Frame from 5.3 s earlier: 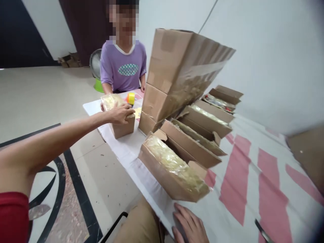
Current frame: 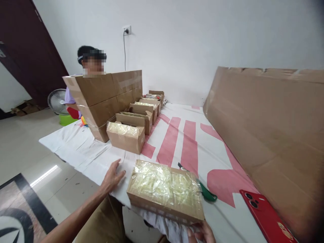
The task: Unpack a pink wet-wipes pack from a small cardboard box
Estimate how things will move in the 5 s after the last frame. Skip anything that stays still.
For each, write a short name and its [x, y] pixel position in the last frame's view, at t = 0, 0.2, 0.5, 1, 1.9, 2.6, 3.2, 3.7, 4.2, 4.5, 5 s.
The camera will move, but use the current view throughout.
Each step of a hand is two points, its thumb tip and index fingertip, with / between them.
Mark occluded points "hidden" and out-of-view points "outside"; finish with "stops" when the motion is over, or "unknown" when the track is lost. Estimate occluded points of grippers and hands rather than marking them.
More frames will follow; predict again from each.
small cardboard box with yellowish tape: hidden hidden [165, 189] [142, 188] [138, 188] stops
left hand: [123, 169]/[119, 159] [120, 187]/[121, 176] [129, 205]/[130, 179] [109, 176]/[114, 165] [114, 177]/[117, 166] stops

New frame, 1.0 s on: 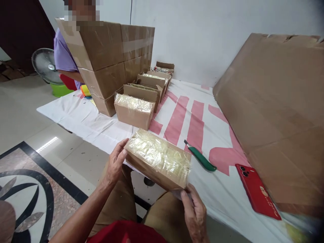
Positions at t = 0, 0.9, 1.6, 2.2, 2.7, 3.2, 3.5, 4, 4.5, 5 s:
small cardboard box with yellowish tape: [157, 159] [155, 159] [156, 159] [155, 160] [155, 160] [154, 160] [155, 160] [154, 160] [152, 161] [153, 165]
right hand: [182, 190]/[178, 183] [170, 142]/[168, 144] [161, 137]/[163, 142] [162, 139]/[163, 144] [162, 139]/[163, 143] [165, 134]/[164, 138] [159, 137]/[157, 139] [159, 137]/[158, 142] [159, 141]/[158, 146] [162, 142]/[161, 146]

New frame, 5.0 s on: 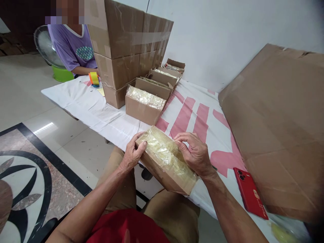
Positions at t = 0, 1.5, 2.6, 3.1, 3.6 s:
small cardboard box with yellowish tape: [166, 160] [163, 161] [168, 161] [170, 159] [171, 156]
left hand: [147, 141]/[146, 133] [147, 140]/[147, 132] [142, 144]/[141, 141] [141, 151]/[138, 151] [140, 159]/[142, 156]
right hand: [178, 140]/[176, 144] [181, 157]/[178, 162] [208, 155]/[205, 144] [196, 144]/[191, 142] [192, 140]/[189, 135]

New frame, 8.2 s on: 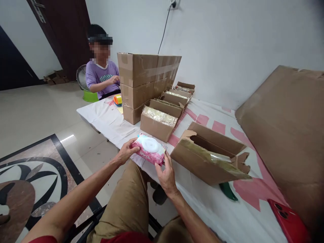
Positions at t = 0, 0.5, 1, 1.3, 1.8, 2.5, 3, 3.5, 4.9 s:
small cardboard box with yellowish tape: [210, 157] [210, 157] [210, 157] [210, 157] [210, 157] [210, 157] [210, 157] [207, 159] [141, 140]
pink wet-wipes pack: [149, 148] [150, 137] [148, 137] [148, 137] [149, 137] [148, 137] [151, 138] [151, 138] hidden
left hand: [141, 146]/[141, 138] [140, 139]/[138, 132] [137, 138]/[134, 131] [138, 138]/[136, 133] [137, 140]/[137, 132] [137, 141]/[137, 134] [149, 147]/[149, 135] [179, 158]/[177, 147] [125, 145]/[120, 136]
right hand: [157, 161]/[162, 149] [156, 153]/[158, 143] [151, 157]/[155, 142] [151, 158]/[155, 143] [152, 157]/[156, 142] [155, 157]/[156, 144] [207, 202]/[200, 195] [215, 191]/[220, 182] [153, 170]/[157, 156]

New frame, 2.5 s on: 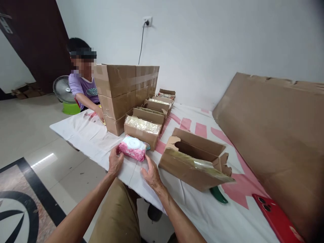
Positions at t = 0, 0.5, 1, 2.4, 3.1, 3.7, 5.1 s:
small cardboard box with yellowish tape: [195, 161] [195, 161] [192, 165] [123, 154] [124, 154] [125, 151] [132, 139]
left hand: [122, 153]/[121, 145] [134, 159]/[132, 147] [166, 167]/[163, 155] [106, 162]/[101, 152] [108, 165]/[100, 155] [111, 161]/[105, 153] [124, 147]/[117, 140]
right hand: [143, 169]/[142, 154] [198, 213]/[191, 207] [205, 198]/[208, 186] [141, 185]/[144, 169] [136, 186]/[145, 166] [138, 178]/[143, 163] [144, 161]/[149, 148]

